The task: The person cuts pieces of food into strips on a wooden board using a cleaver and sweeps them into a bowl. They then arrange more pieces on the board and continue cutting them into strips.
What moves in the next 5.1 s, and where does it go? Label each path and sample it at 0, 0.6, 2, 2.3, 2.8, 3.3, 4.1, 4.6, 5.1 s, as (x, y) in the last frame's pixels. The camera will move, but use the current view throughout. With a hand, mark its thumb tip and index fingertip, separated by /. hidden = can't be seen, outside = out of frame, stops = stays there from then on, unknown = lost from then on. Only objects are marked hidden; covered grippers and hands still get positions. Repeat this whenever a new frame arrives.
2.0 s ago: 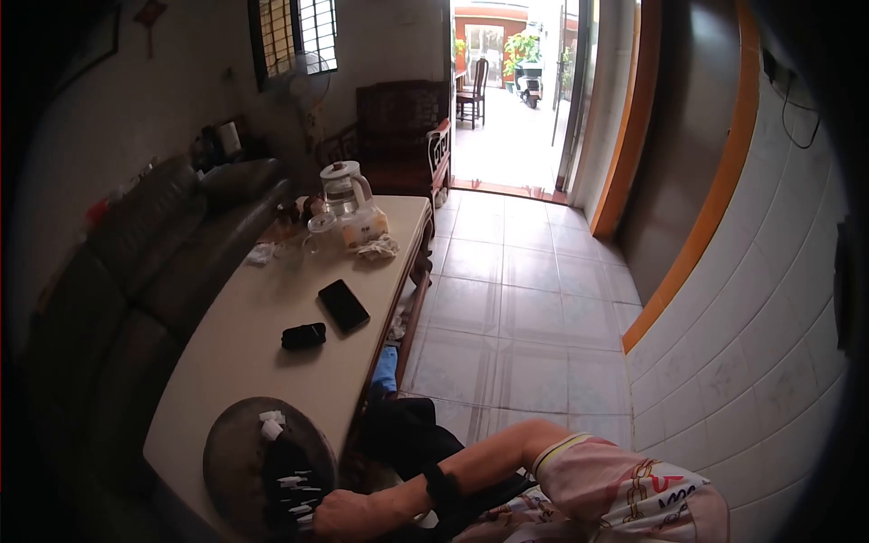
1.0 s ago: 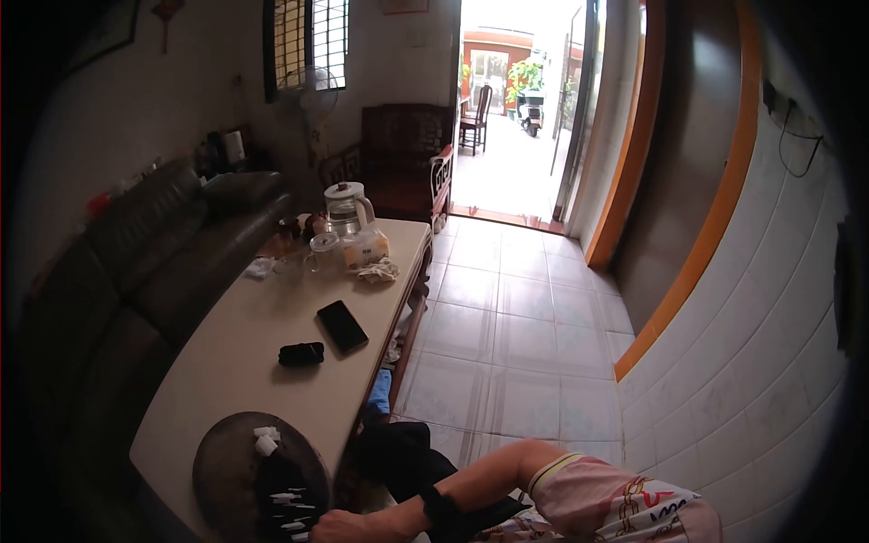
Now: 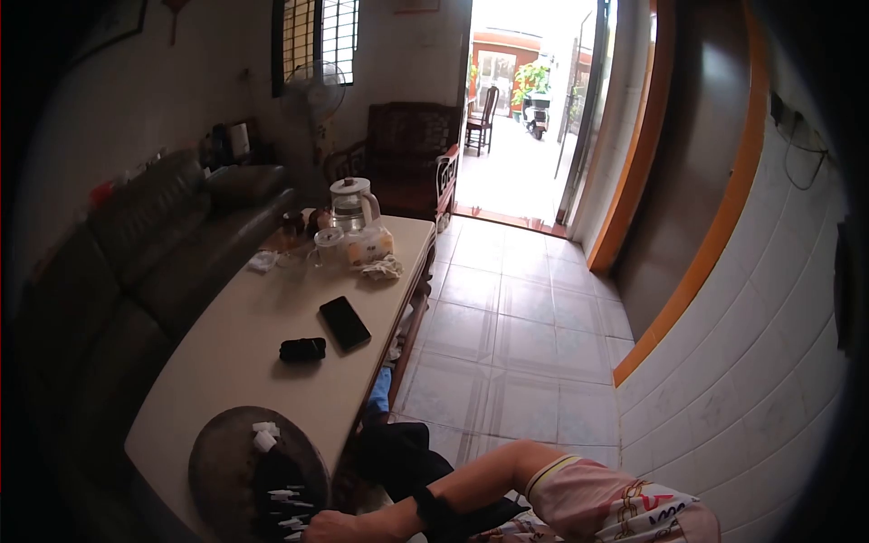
steel cleaver with black handle: hidden (284, 526) (265, 488) (254, 497) (254, 480) (254, 461) (301, 475) (312, 526) (354, 521)
bunch of thin white vegetable strips: (288, 508) (288, 508) (288, 508) (288, 508) (288, 508) (288, 508) (288, 508) outside (344, 535)
left hand: outside/(305, 542) outside/(302, 539) (264, 538)/(254, 528) (238, 523)/(241, 506) (249, 510)/(251, 496) (259, 541)/(249, 531) outside outside/(301, 540) (323, 539)/(321, 528)
right hand: outside (331, 525)/(331, 522) (282, 499)/(299, 506) (278, 507)/(295, 515) (280, 502)/(296, 509) (286, 482)/(302, 488) (329, 474)/(339, 481) (344, 514)/(361, 512) (395, 524)/(410, 524)

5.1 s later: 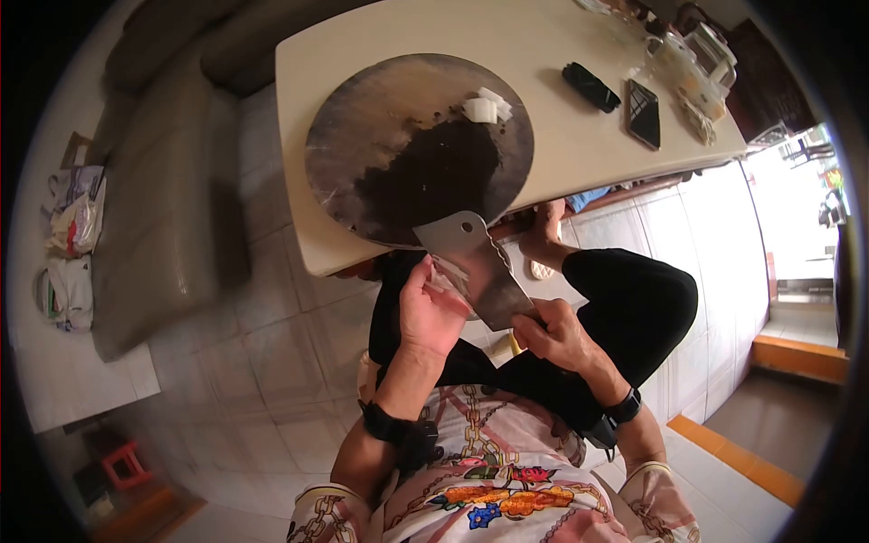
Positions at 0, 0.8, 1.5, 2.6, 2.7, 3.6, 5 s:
steel cleaver with black handle: (481, 276) (530, 286) (535, 281) (564, 279) (563, 279) (565, 278) (624, 98)
bunch of thin white vegetable strips: (449, 276) (502, 282) hidden (478, 277) stops
stack of white vegetable slices: (479, 110) (479, 110) (479, 110) (479, 110) (479, 110) (479, 110) (460, 135)
left hand: (427, 260)/(440, 248) (509, 269)/(502, 256) (507, 279)/(505, 264) (465, 264)/(458, 257) (460, 269)/(455, 256) (459, 274)/(461, 272) (478, 147)/(472, 104)
right hand: (516, 323)/(524, 338) (541, 334)/(542, 346) (543, 319)/(542, 335) (560, 309)/(552, 323) (559, 309)/(552, 323) (556, 311)/(550, 319) (626, 98)/(620, 99)

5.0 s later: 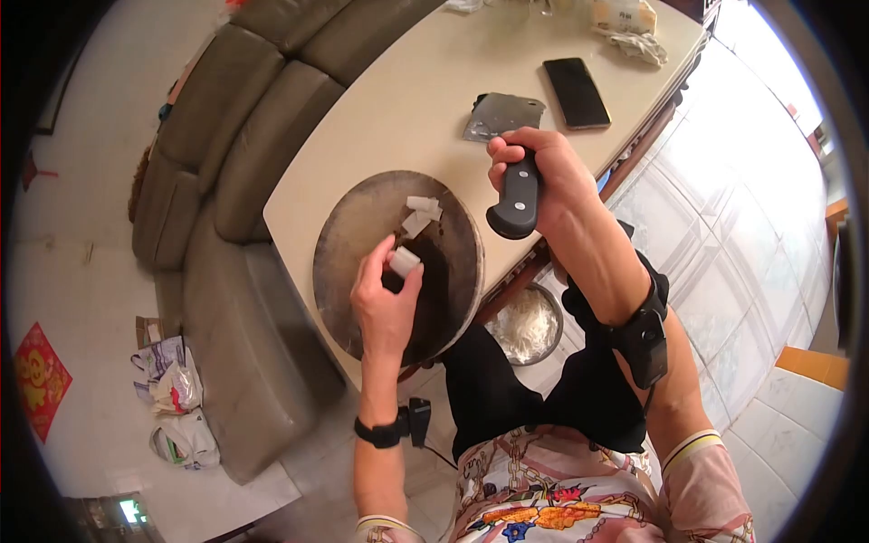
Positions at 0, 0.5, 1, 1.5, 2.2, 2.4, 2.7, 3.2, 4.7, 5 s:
steel cleaver with black handle: (508, 133) (452, 159) (447, 167) (450, 167) (450, 165) (452, 166) (450, 167) (450, 171) (460, 164) (461, 167)
stack of white vegetable slices: (403, 262) (401, 315) (405, 314) (406, 319) (404, 318) (400, 321) (404, 331) (405, 325) (403, 312) (404, 314)
left hand: (417, 270)/(391, 239) (412, 322)/(383, 305) (418, 319)/(383, 301) (420, 332)/(393, 325) (411, 321)/(384, 306) (399, 326)/(372, 313) (409, 355)/(388, 345) (415, 346)/(399, 339) (415, 312)/(381, 296) (417, 316)/(385, 300)
right hand: (507, 134)/(506, 135) (449, 161)/(447, 159) (442, 164)/(442, 168) (446, 165)/(446, 169) (449, 165)/(448, 169) (453, 164)/(452, 168) (450, 167)/(449, 169) (452, 168)/(450, 170) (461, 161)/(459, 166) (461, 164)/(458, 168)

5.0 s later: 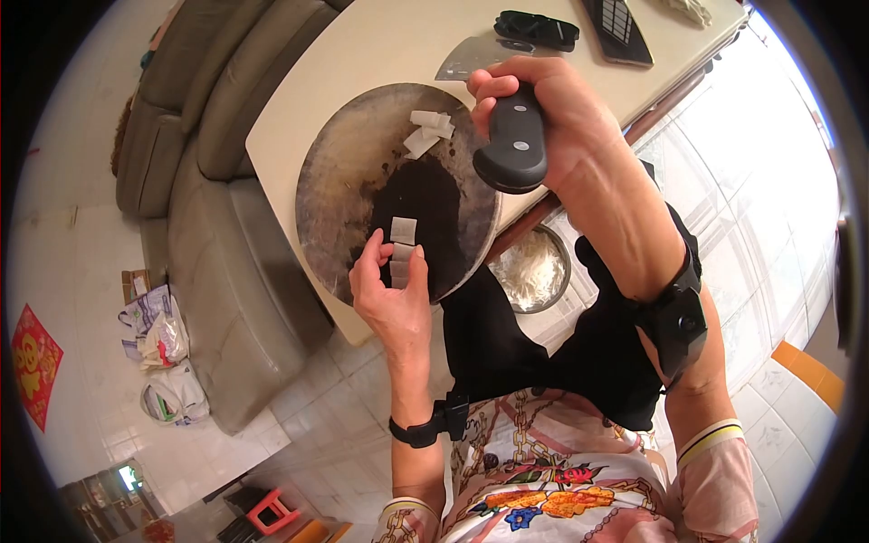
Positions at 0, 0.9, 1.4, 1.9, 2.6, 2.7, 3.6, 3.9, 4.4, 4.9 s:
steel cleaver with black handle: (490, 71) (513, 60) (373, 128) (387, 240) (369, 230) (379, 236) (362, 239) (367, 245) (362, 240) (362, 231)
stack of white vegetable slices: (402, 250) (403, 239) (403, 229) (402, 222) (398, 221) (405, 226) (397, 228) (399, 233) (395, 231) (397, 226)
left hand: (418, 253)/(379, 232) (418, 232)/(398, 214) (413, 256)/(411, 236) (412, 257)/(409, 240) (417, 257)/(408, 238) (417, 257)/(409, 238) (415, 261)/(408, 245) stops
right hand: (490, 66)/(485, 72) (522, 59)/(512, 63) (447, 189)/(466, 192) (478, 266)/(463, 250) (449, 261)/(446, 252) (462, 267)/(460, 258) (445, 269)/(436, 260) (447, 272)/(443, 263) (439, 271)/(435, 262) (435, 260)/(430, 254)

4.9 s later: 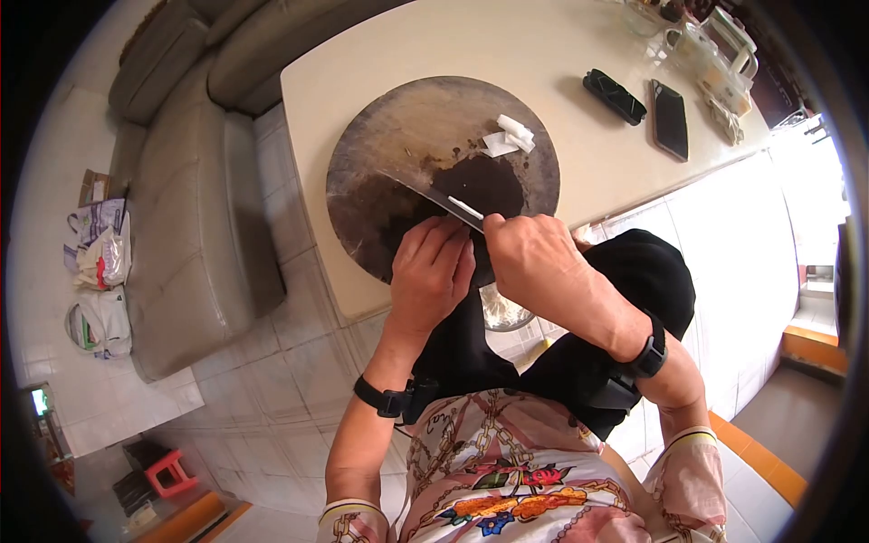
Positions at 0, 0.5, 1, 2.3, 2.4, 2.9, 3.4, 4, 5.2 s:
steel cleaver with black handle: (441, 201) (434, 207) (449, 222) (439, 208) (448, 212) (447, 206) (456, 214) (462, 202) (455, 205)
stack of white vegetable slices: (464, 209) (457, 212) (467, 222) (460, 218) (458, 221) (461, 214) (465, 215) (459, 227) (458, 233)
right hand: (505, 253)/(505, 246) (499, 254)/(499, 247) (514, 265)/(514, 258) (499, 255)/(500, 246) (513, 262)/(516, 254) (498, 252)/(499, 245) (510, 260)/(517, 258) (519, 254)/(527, 252) (515, 254)/(521, 249)

